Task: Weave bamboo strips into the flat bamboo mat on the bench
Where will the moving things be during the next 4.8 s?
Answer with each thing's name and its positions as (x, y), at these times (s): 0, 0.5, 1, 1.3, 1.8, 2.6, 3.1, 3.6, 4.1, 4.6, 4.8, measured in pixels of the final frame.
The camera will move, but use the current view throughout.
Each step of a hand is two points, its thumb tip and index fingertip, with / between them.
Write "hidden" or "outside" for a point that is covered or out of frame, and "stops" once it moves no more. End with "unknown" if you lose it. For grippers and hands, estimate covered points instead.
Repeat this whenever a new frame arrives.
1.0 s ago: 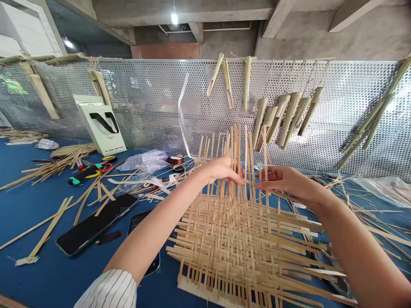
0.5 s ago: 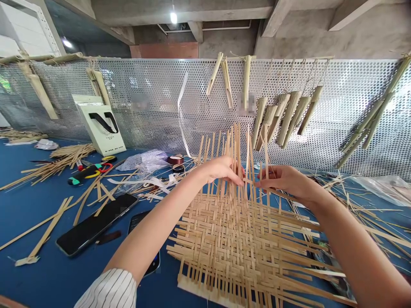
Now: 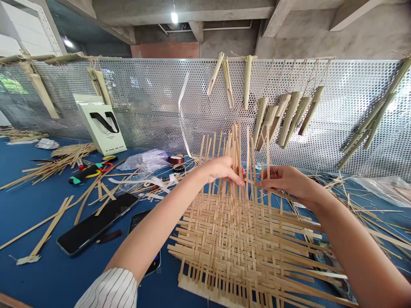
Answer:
left hand: (246, 187)/(246, 178) (242, 185)/(248, 176) stops
right hand: (256, 186)/(263, 185) (271, 193)/(263, 181) (268, 190)/(265, 179) (268, 189)/(265, 179) (264, 190)/(263, 181) (267, 190)/(261, 181) (267, 190)/(260, 182) (264, 188)/(259, 180) (283, 202)/(278, 197) (276, 189)/(274, 184) (276, 186)/(270, 174)

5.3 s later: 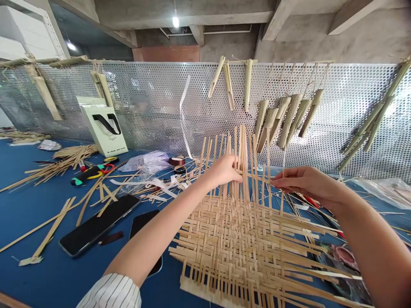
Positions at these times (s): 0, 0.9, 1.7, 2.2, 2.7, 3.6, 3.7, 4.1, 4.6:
left hand: (245, 184)/(243, 175) (246, 183)/(244, 163) (244, 178)/(244, 161) (243, 177)/(246, 161) (247, 181)/(242, 167) unknown
right hand: (273, 183)/(272, 184) (273, 183)/(272, 184) (274, 184)/(272, 183) (276, 185)/(272, 182) (276, 185)/(272, 181) (277, 185)/(274, 183) (277, 185)/(274, 183) (279, 185)/(276, 184) (282, 187)/(276, 183)

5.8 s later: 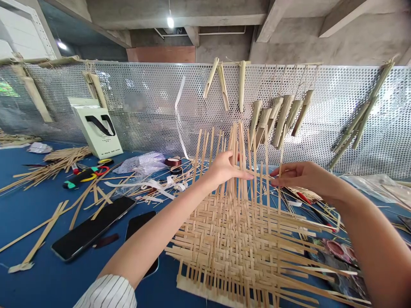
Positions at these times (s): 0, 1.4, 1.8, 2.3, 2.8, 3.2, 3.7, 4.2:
left hand: (254, 178)/(243, 161) (252, 177)/(244, 163) (252, 178)/(245, 162) (254, 178)/(247, 161) (249, 178)/(247, 163) (251, 180)/(247, 163) (243, 177)/(247, 161) (242, 177)/(243, 161)
right hand: (274, 183)/(270, 178) (274, 174)/(268, 171) (267, 181)/(264, 170) (265, 178)/(265, 172) stops

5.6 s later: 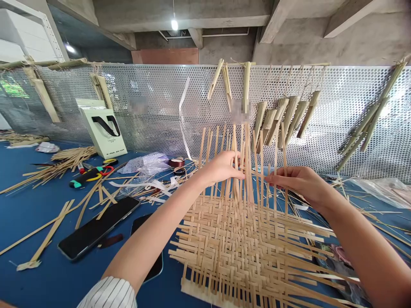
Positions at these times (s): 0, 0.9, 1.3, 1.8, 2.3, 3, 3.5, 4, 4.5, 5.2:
left hand: (245, 178)/(250, 166) (245, 163)/(244, 172) (247, 160)/(242, 172) (244, 161)/(242, 170) (240, 164)/(243, 168) (240, 163)/(244, 161) (240, 167)/(242, 154) (243, 162)/(244, 163) (242, 161)/(239, 163) (244, 161)/(239, 164)

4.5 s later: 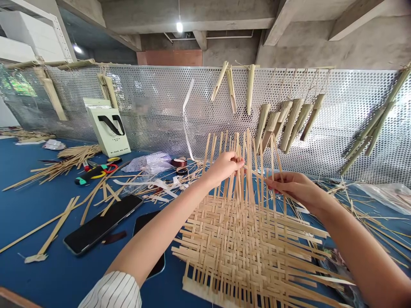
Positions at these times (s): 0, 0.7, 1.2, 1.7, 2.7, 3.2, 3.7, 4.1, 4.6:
left hand: (246, 163)/(242, 165) (247, 163)/(242, 165) (248, 163)/(242, 165) (248, 163)/(243, 166) (240, 173)/(248, 164) (240, 171)/(243, 152) (245, 177)/(245, 152) (247, 176)/(241, 165) (246, 177)/(235, 169)
right hand: (266, 182)/(268, 188) (272, 185)/(267, 182) (280, 189)/(278, 190) (281, 184)/(276, 178) (280, 187)/(279, 185) (281, 185)/(282, 183) stops

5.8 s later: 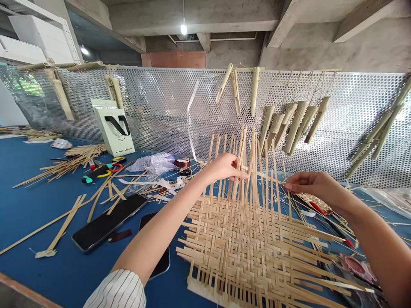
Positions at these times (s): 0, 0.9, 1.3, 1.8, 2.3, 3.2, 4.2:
left hand: (248, 179)/(240, 173) (250, 178)/(245, 175) (250, 178)/(243, 174) (249, 180)/(239, 168) (251, 179)/(241, 172) (251, 179)/(240, 158) (249, 176)/(238, 168)
right hand: (286, 189)/(287, 187) (286, 188)/(286, 187) (286, 188)/(285, 186) (286, 189)/(285, 187) (293, 190)/(292, 194) (293, 185)/(291, 190) (293, 186)/(290, 186)

